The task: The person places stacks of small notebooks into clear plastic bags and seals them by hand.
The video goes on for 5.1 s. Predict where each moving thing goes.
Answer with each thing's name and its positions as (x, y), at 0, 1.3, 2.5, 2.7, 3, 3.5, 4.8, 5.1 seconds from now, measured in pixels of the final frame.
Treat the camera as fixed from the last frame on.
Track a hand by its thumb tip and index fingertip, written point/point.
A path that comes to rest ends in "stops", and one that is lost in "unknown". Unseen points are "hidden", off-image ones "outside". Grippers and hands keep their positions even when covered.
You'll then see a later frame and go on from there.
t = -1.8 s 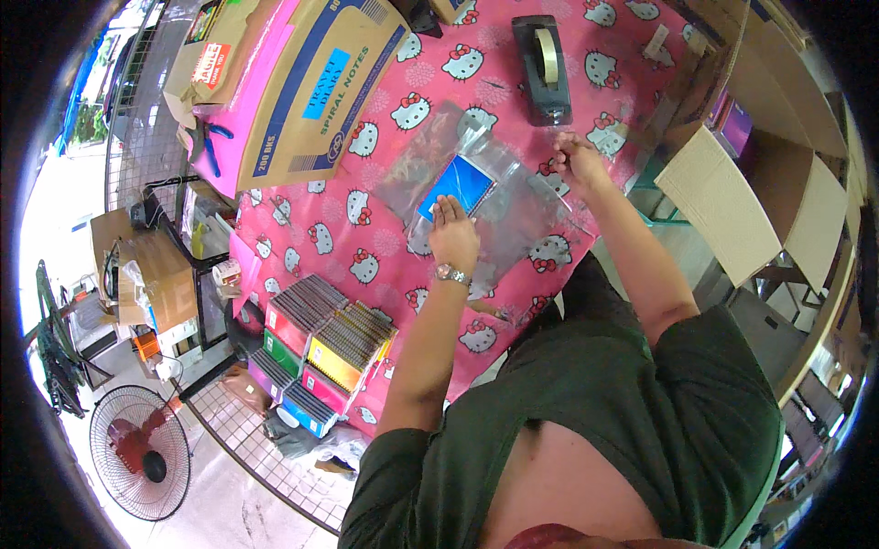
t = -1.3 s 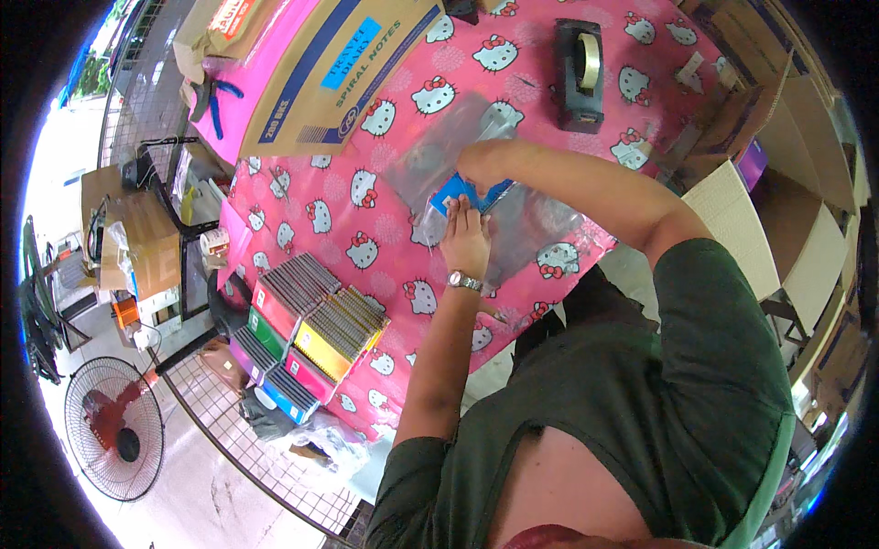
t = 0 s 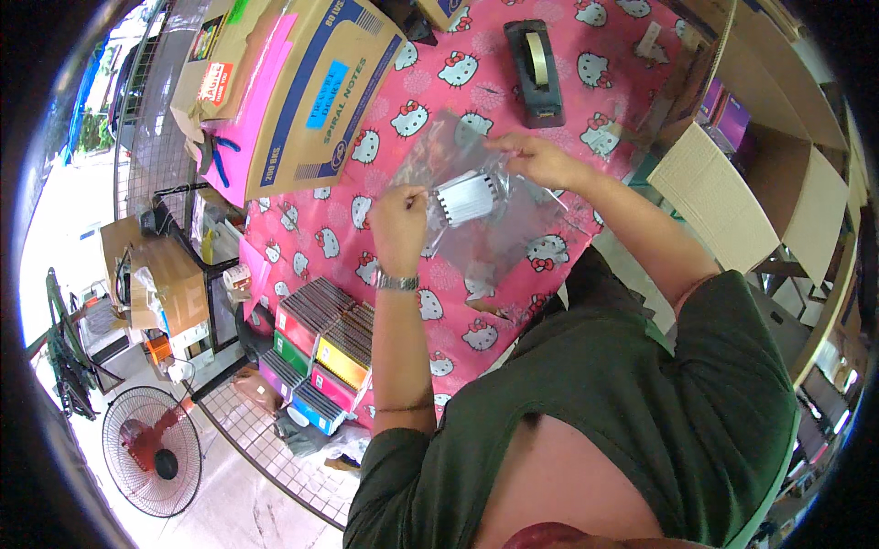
plastic-wrapped stack of small spiral notebooks: (466, 198) (459, 196) (472, 197) (471, 195) (453, 221) (477, 228) (472, 220) (477, 221)
left hand: (422, 190)/(416, 189) (463, 215)/(451, 204) (452, 200)/(445, 184) (445, 197)/(427, 182) (489, 248)/(494, 245) (456, 239)/(446, 215) (462, 240)/(461, 230) (463, 228)/(457, 223)
right hand: (504, 167)/(484, 142) (478, 208)/(480, 198) (457, 191)/(463, 174) (471, 181)/(466, 161) (460, 231)/(417, 194) (492, 226)/(477, 198) (490, 236)/(489, 228) (515, 159)/(518, 154)

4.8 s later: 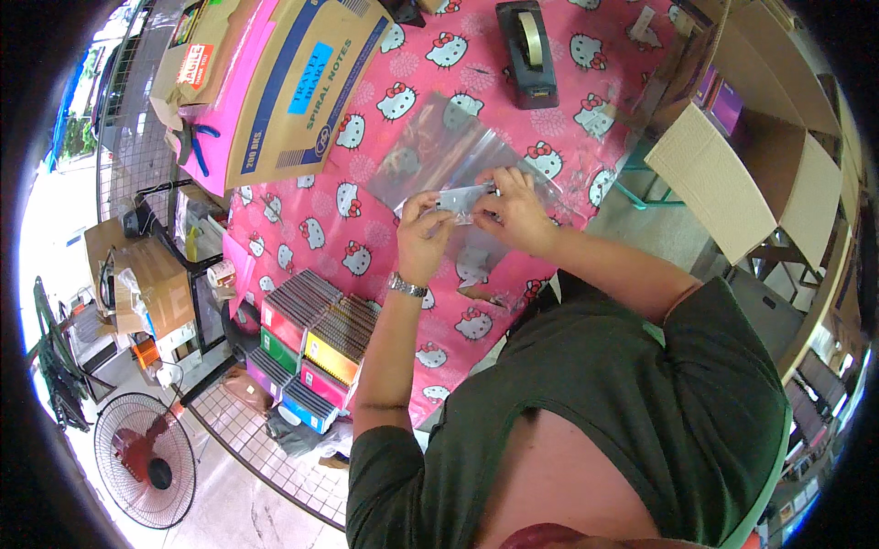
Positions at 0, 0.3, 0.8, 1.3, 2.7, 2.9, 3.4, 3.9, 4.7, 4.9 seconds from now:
plastic-wrapped stack of small spiral notebooks: (464, 203) (469, 204) (467, 203) (475, 204) (737, 118) hidden hidden hidden hidden hidden
stack of assorted small spiral notebooks: hidden hidden hidden hidden hidden hidden hidden (275, 320) (349, 378) (360, 386)
left hand: (454, 224)/(452, 214) (455, 212)/(449, 206) (450, 206)/(448, 188) (447, 206)/(447, 189) (279, 325)/(276, 316) (254, 385)/(252, 385) (270, 367)/(264, 370) (273, 358)/(262, 359) (345, 398)/(340, 394) (354, 399)/(352, 389)
right hand: (483, 219)/(483, 210) (508, 139)/(512, 134) (549, 80)/(548, 89) (458, 198)/(449, 183) (758, 109)/(756, 104) (537, 107)/(525, 96) (263, 328)/(261, 313) (274, 318)/(264, 299) (314, 354)/(289, 325) (329, 337)/(320, 313)

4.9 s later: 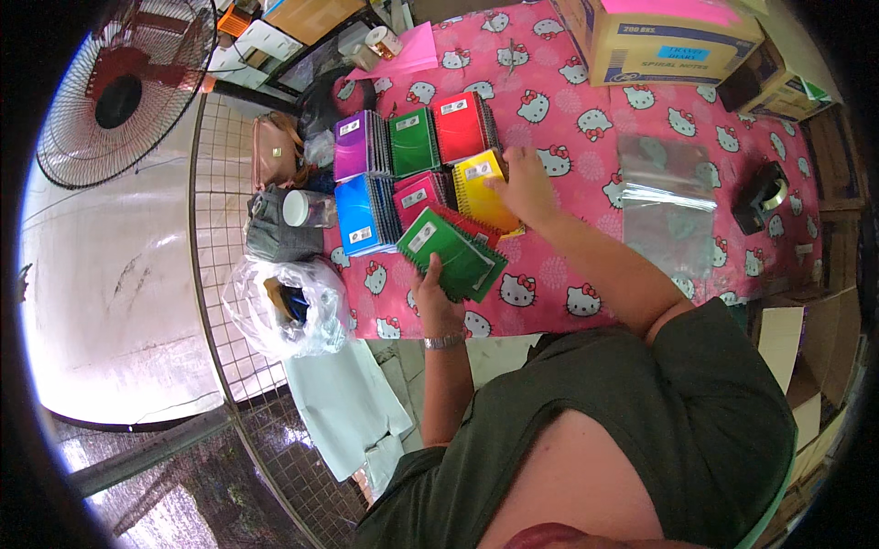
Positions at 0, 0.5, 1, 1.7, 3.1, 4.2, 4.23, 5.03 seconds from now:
stack of assorted small spiral notebooks: (450, 254) (438, 290) (429, 310) (616, 248) (666, 215) (670, 200) stops
clear plastic bag: hidden hidden hidden (673, 196) (673, 196) (677, 214) stops
left hand: (434, 259)/(433, 248) (418, 298)/(427, 281) (391, 332)/(408, 300) (614, 262)/(606, 236) (617, 264)/(619, 242) (643, 244)/(645, 232) (644, 243)/(646, 232) (615, 235)/(612, 233)
right hand: (486, 183)/(507, 159) (424, 215)/(433, 159) (369, 244)/(379, 196) (637, 280)/(640, 221) (686, 206)/(690, 212) (686, 261)/(697, 238) (690, 260)/(698, 239) (705, 252)/(704, 241)

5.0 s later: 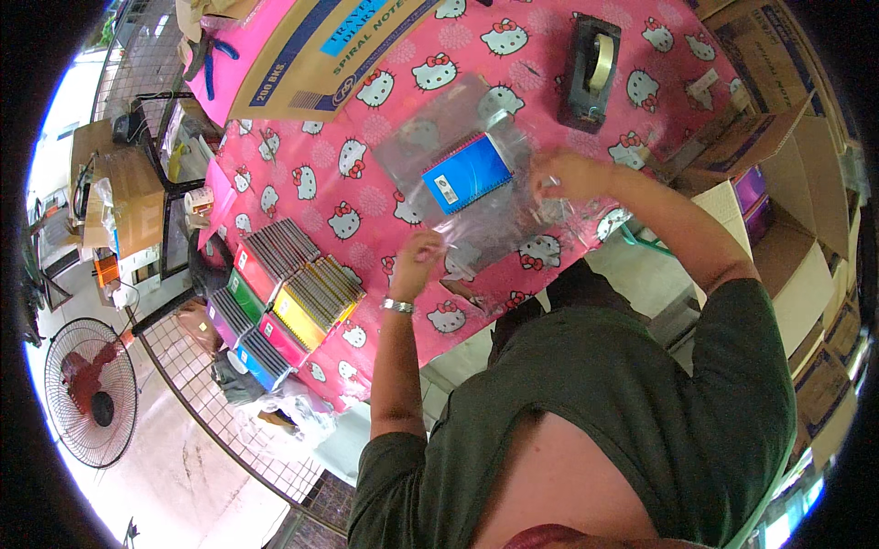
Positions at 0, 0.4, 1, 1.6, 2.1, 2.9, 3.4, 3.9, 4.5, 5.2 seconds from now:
stack of assorted small spiral notebooks: (467, 173) (467, 173) (467, 173) (466, 174) (455, 182) (479, 173) (465, 177) (467, 175) (459, 172) (455, 193)
clear plastic bag: (481, 192) (480, 184) (477, 175) (463, 169) (447, 154) (476, 161) (470, 162) (476, 161) (463, 158) (455, 193)
left hand: (437, 245)/(434, 244) (507, 227)/(484, 196) (507, 222)/(479, 189) (472, 212)/(465, 185) (390, 153)/(392, 140) (456, 190)/(448, 169) (442, 188)/(444, 168) (446, 190)/(443, 184) (477, 206)/(453, 195) (448, 217)/(445, 192)
right hand: (538, 203)/(533, 188) (501, 142)/(499, 137) (449, 117)/(443, 107) (456, 135)/(438, 127) (469, 180)/(459, 172) (507, 132)/(499, 123) (476, 169)/(487, 144) (468, 247)/(461, 197) (589, 113)/(601, 109) (446, 183)/(451, 184)

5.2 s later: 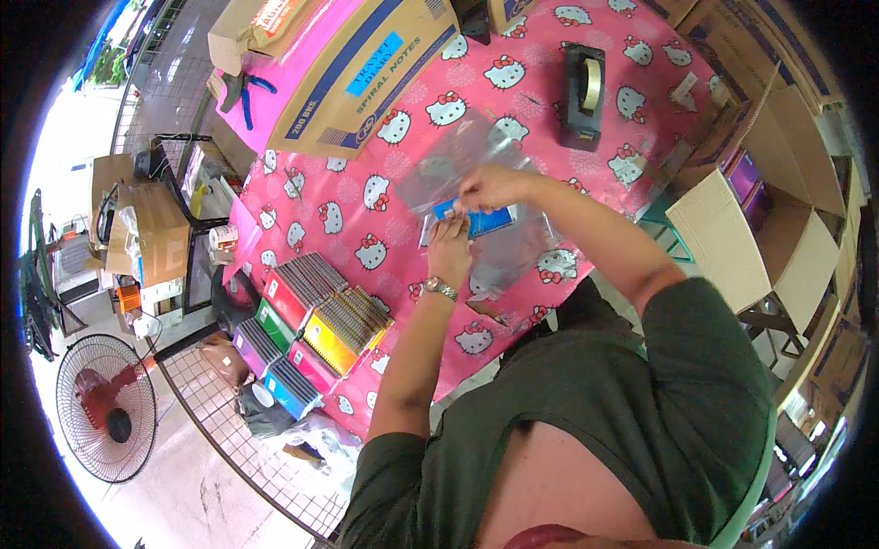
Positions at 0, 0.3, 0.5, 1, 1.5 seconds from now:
stack of assorted small spiral notebooks: (475, 217) (476, 215) (474, 214) (457, 246) (468, 255)
clear plastic bag: (475, 217) (476, 215) (474, 214) (457, 246) (468, 255)
left hand: (469, 241)/(465, 218) (470, 244)/(467, 221) (475, 245)/(469, 217) (438, 262)/(435, 243) (443, 249)/(444, 239)
right hand: (466, 208)/(471, 209) (481, 221)/(485, 205) (490, 207)/(489, 182) (473, 210)/(469, 223) (468, 241)/(454, 236)

